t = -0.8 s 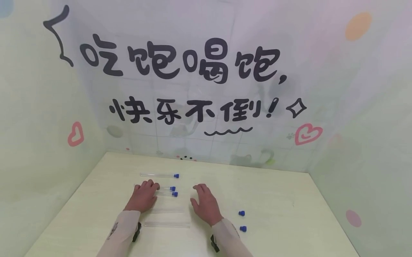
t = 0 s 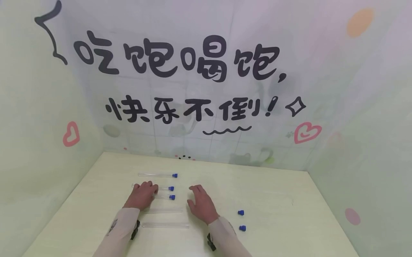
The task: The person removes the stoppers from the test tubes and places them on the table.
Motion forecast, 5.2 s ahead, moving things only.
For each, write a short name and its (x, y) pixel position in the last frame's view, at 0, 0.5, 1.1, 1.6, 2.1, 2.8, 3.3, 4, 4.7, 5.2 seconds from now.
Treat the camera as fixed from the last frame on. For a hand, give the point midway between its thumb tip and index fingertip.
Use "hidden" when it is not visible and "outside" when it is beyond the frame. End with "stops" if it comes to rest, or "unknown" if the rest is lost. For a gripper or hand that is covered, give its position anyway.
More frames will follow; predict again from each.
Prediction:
clear test tube: (153, 196) (153, 193) (159, 192) (166, 193) (168, 196) (172, 198) (174, 198) (178, 196) (174, 193) (168, 197)
blue stopper: (172, 197) (173, 194) (178, 193) (186, 195) (188, 197) (193, 198) (194, 198) (199, 197) (222, 195) (236, 197)
left hand: (150, 195) (150, 193) (155, 193) (162, 195) (164, 196) (168, 201) (170, 200) (174, 197) (169, 194) (164, 196)
right hand: (184, 193) (181, 194) (179, 195) (178, 196) (181, 198) (186, 200) (188, 198) (193, 197) (214, 195) (229, 196)

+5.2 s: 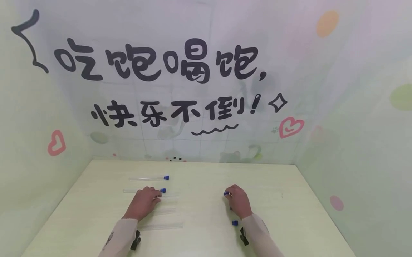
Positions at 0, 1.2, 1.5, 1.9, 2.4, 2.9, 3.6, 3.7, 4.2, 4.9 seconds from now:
blue stopper: (226, 193) (232, 200) stops
left hand: (155, 198) (151, 201) (153, 198) (151, 196) (148, 193) (146, 190) stops
right hand: (219, 194) (226, 200) (226, 198) (225, 194) (220, 187) (203, 184) (184, 184) (182, 185) (177, 186) (174, 186)

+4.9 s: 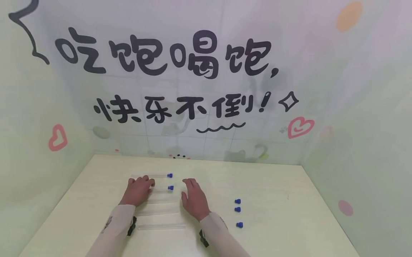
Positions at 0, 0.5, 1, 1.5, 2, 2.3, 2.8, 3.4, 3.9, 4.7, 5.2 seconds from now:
clear test tube: (151, 187) (158, 186) (167, 187) (171, 190) (172, 192) (172, 193) (172, 193) (173, 193) (177, 190) (166, 186) (159, 186)
blue stopper: (171, 188) (178, 186) (187, 188) (191, 190) (193, 192) (193, 193) (192, 193) (194, 192) (198, 191) (220, 185) (235, 188)
left hand: (147, 188) (154, 187) (162, 191) (166, 192) (166, 194) (166, 195) (165, 198) (168, 196) (170, 192) (160, 189) (155, 189)
right hand: (178, 185) (178, 185) (180, 186) (183, 190) (186, 193) (186, 194) (187, 194) (189, 193) (191, 190) (214, 185) (229, 187)

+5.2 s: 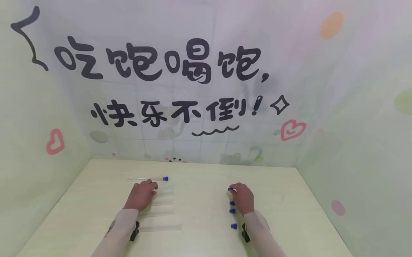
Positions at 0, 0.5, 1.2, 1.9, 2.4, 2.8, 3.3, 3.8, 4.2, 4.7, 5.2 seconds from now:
clear test tube: (145, 179) (145, 179) (145, 179) (145, 179) (145, 179) (145, 179) (145, 179) (145, 179) (145, 182) (144, 186) (152, 184)
left hand: (151, 191) (149, 191) (149, 193) (147, 188) (148, 185) (152, 181) (151, 176) (150, 180) (148, 181) (148, 182) (154, 183)
right hand: (224, 189) (226, 192) (226, 194) (225, 186) (216, 182) (205, 182) (195, 177) (187, 178) (182, 179) (177, 183) (177, 184)

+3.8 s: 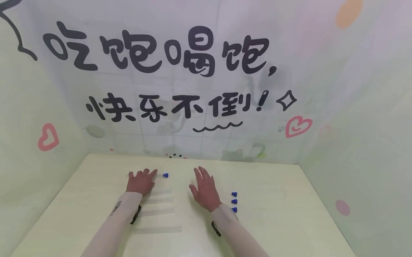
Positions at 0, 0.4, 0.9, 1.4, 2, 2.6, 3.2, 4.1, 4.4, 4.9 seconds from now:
clear test tube: (145, 176) (144, 179) (143, 184) (151, 182) (163, 185) (167, 187) (171, 190) (169, 194) (172, 193) (172, 192)
blue stopper: (165, 175) (165, 178) (164, 182) (172, 180) (184, 186) (190, 189) (193, 190) (190, 192) (193, 191) (195, 191)
left hand: (150, 177) (148, 178) (147, 180) (154, 181) (166, 185) (171, 188) (173, 192) (172, 196) (174, 194) (175, 193)
right hand: (187, 176) (183, 178) (178, 181) (177, 182) (180, 185) (183, 190) (186, 192) (185, 193) (188, 192) (189, 191)

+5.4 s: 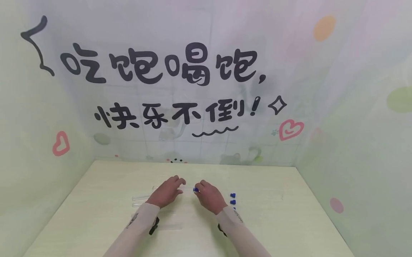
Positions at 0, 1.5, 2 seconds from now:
clear test tube: (173, 188) (157, 182) (155, 185)
blue stopper: (196, 190) (231, 181) (232, 186)
left hand: (178, 189) (158, 183) (156, 186)
right hand: (190, 190) (225, 181) (225, 186)

